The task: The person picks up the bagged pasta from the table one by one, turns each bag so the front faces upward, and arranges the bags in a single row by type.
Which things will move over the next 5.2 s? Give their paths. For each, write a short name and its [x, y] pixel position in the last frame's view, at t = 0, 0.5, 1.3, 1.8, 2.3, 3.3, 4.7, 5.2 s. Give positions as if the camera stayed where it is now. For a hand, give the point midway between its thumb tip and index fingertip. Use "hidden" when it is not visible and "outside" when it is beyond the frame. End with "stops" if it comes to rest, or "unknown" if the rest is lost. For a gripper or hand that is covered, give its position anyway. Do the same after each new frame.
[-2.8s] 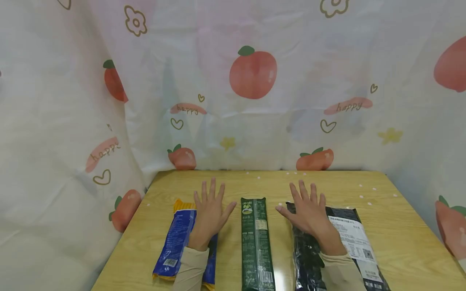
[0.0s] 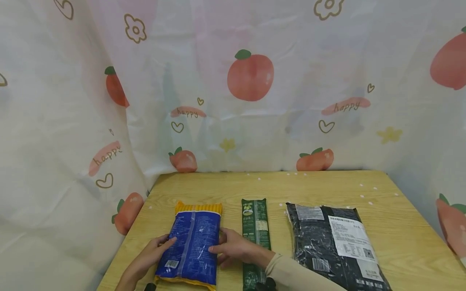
blue and yellow pasta bag: [193, 244] [192, 245] [193, 244] [192, 243] [191, 242] [184, 239] [181, 236] [182, 235]
left hand: [182, 235] [183, 235] [184, 234] [184, 235] [182, 235] [176, 228] [177, 221] [179, 220]
right hand: [219, 238] [221, 238] [221, 232] [223, 231] [221, 233] [215, 233] [206, 219] [202, 220]

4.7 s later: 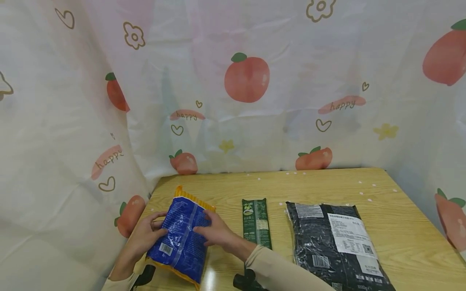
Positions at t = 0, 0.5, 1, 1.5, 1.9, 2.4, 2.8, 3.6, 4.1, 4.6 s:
blue and yellow pasta bag: [183, 236] [183, 235] [188, 234] [198, 233] [203, 233] [204, 234] [207, 233] [213, 234] [214, 236] [217, 239]
left hand: [178, 222] [181, 220] [190, 217] [206, 218] [209, 222] [189, 213] [190, 227] [202, 231] stops
right hand: [207, 219] [203, 220] [205, 216] [211, 213] [214, 214] [215, 215] [218, 215] [227, 219] stops

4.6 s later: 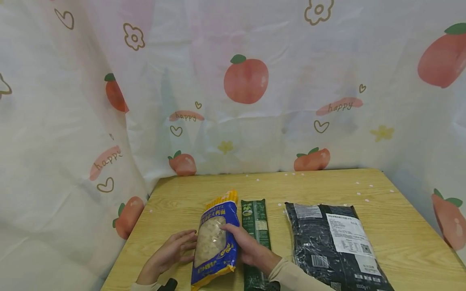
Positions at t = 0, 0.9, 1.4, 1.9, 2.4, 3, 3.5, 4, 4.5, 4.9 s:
blue and yellow pasta bag: [216, 240] [217, 243] [218, 242] [219, 243] [217, 244] [213, 244] [210, 241] [206, 233] [202, 225] [200, 219]
left hand: [203, 231] [203, 232] [202, 232] [206, 232] [209, 232] [205, 232] [205, 229] [202, 222] [199, 214] [198, 208]
right hand: [227, 223] [230, 230] [236, 231] [241, 231] [240, 232] [234, 230] [230, 225] [225, 218] [222, 210] [220, 206]

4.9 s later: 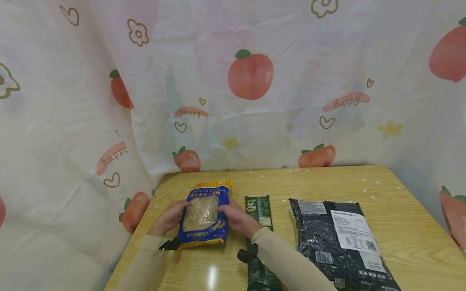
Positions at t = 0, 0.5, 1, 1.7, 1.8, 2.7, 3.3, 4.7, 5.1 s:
blue and yellow pasta bag: [205, 214] [202, 206] stops
left hand: [202, 204] [200, 196] [199, 192] [202, 194] [202, 194] [198, 193] [198, 194] [196, 196] [200, 195]
right hand: [224, 202] [225, 197] [225, 193] [228, 198] [228, 199] [227, 197] [232, 198] [250, 195] [262, 196]

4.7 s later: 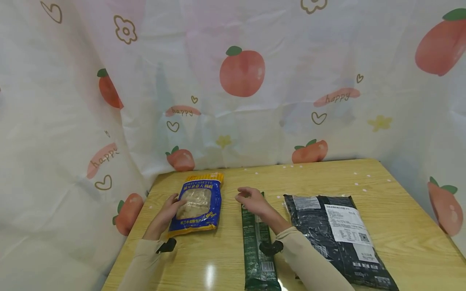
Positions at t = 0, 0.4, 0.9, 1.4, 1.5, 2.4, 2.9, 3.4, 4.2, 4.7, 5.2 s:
left hand: [191, 196] [195, 194] [212, 204] [230, 215] [233, 217] [246, 232] [246, 231] [247, 231] [254, 233] stops
right hand: [245, 193] [257, 193] [271, 199] [277, 210] [278, 212] [275, 222] [273, 223] [272, 224] [272, 227] stops

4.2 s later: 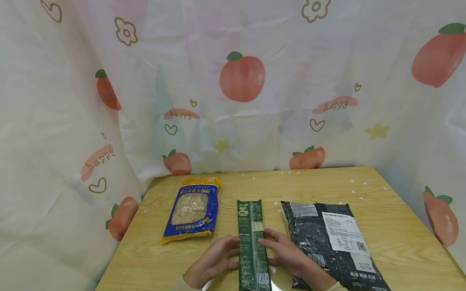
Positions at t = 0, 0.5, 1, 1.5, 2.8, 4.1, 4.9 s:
right hand: [269, 233] [268, 233] [267, 234] [266, 235] [261, 230] [256, 231] [262, 230]

